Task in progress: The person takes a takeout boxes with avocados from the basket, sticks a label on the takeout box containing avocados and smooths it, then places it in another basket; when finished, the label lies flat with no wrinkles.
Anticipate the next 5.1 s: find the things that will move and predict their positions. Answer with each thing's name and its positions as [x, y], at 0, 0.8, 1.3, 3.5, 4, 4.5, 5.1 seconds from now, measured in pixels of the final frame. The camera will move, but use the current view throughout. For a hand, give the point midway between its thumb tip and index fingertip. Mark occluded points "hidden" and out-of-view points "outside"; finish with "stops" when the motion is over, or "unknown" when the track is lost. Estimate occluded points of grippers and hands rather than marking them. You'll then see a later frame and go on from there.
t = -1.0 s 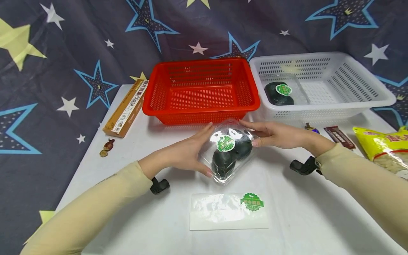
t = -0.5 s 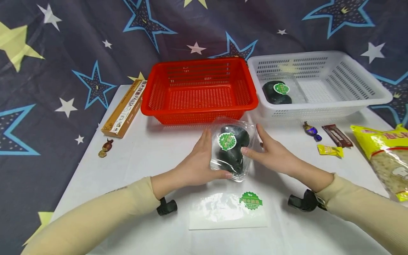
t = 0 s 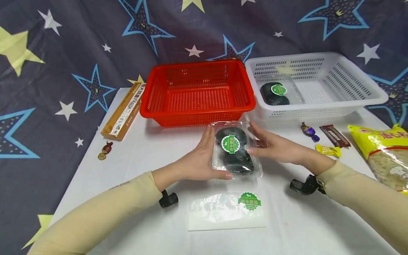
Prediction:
clear plastic takeout box of avocados with green label: [235, 150] [235, 150] [237, 151] hidden hidden [317, 90] [317, 90]

